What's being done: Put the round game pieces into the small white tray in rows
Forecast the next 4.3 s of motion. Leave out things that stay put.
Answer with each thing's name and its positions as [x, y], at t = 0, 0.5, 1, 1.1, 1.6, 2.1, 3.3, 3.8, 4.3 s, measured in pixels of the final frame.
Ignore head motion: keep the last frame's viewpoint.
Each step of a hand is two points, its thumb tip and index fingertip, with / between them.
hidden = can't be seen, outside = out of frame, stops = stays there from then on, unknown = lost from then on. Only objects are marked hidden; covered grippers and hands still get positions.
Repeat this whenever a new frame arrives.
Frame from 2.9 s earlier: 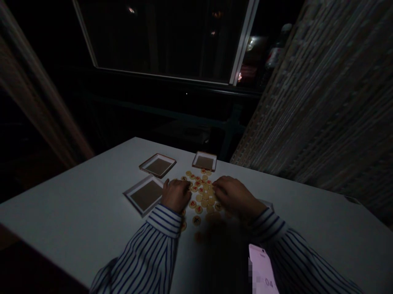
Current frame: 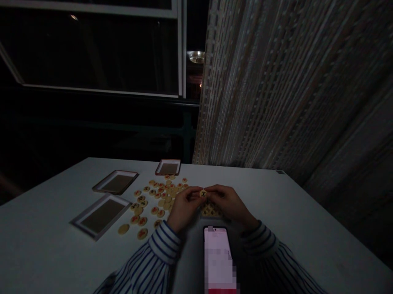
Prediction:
round wooden game piece with dark character: [203, 194] [203, 196] [204, 197] [204, 197] [204, 197] [213, 189] [215, 195] stops
left hand: [207, 198]/[204, 191] [206, 197]/[204, 194] [202, 196]/[204, 193] [202, 196]/[203, 194] [202, 195]/[202, 195] [202, 196]/[202, 195] [201, 202]/[204, 199] stops
right hand: [207, 194]/[202, 192] [205, 198]/[202, 197] [207, 198]/[203, 197] [207, 198]/[203, 196] [204, 202]/[201, 195] [213, 194]/[210, 187] [217, 195]/[221, 198] stops

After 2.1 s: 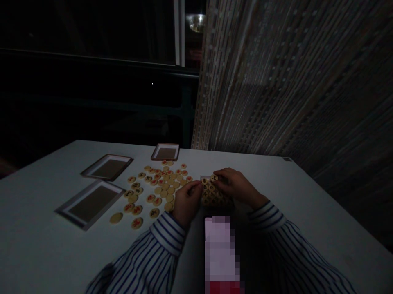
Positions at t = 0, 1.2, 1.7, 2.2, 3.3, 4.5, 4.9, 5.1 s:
left hand: [203, 185]/[204, 183] [202, 191]/[205, 187] [202, 191]/[205, 187] [202, 191]/[206, 188] [201, 191]/[205, 188] [201, 191]/[205, 188] [202, 193]/[206, 190] [202, 195]/[207, 191]
right hand: [215, 182]/[212, 175] [219, 183]/[223, 186] [219, 183]/[223, 187] [221, 184]/[224, 187] [221, 185]/[222, 186] [222, 183]/[223, 184] [227, 178]/[229, 179] [227, 179]/[229, 182]

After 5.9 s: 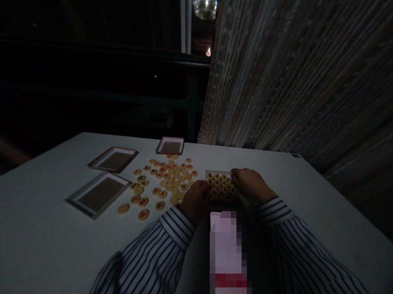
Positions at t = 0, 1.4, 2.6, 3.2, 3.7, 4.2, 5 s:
round wooden game piece with dark character: hidden hidden hidden [131, 172] [131, 172] [135, 169] [144, 172]
left hand: [206, 192]/[213, 188] [170, 170]/[171, 165] [129, 172]/[135, 167] [123, 175]/[131, 166] [124, 173]/[129, 164] [130, 164]/[137, 163] [141, 167]/[146, 166]
right hand: [233, 175]/[236, 178] [235, 168]/[232, 165] [154, 173]/[156, 172] [136, 178]/[140, 175] [137, 176]/[141, 172] [132, 172]/[133, 167] [159, 168]/[156, 165]

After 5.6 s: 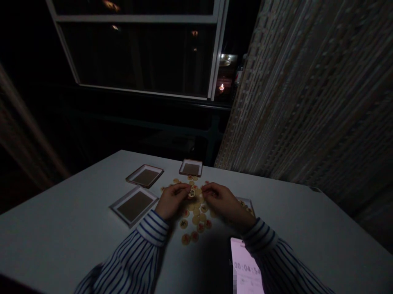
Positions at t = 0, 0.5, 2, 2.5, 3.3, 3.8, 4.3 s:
round wooden game piece with dark character: [192, 193] [212, 196] [235, 204] stops
left hand: [192, 189]/[192, 187] [211, 191]/[211, 191] [234, 204]/[235, 200] [234, 205]/[232, 203] stops
right hand: [204, 194]/[201, 191] [217, 197]/[215, 194] [238, 204]/[235, 203] [238, 204]/[234, 203] [238, 204]/[233, 202] [237, 206]/[232, 201] [236, 210]/[231, 199]

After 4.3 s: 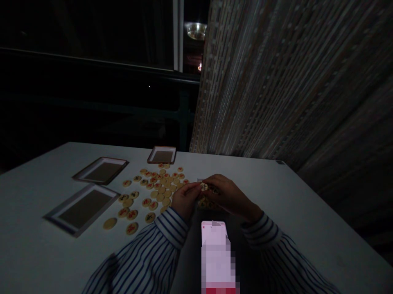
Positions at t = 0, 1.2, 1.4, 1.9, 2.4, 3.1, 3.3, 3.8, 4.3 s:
round wooden game piece with dark character: [204, 187] [221, 178] [221, 180] [222, 182] stops
left hand: [204, 187]/[201, 185] [200, 194]/[202, 189] stops
right hand: [205, 193]/[201, 183] [222, 180]/[219, 176] [222, 182]/[220, 178] [223, 185]/[220, 181] [223, 186]/[220, 183] [223, 185]/[220, 183] [223, 185]/[221, 183] stops

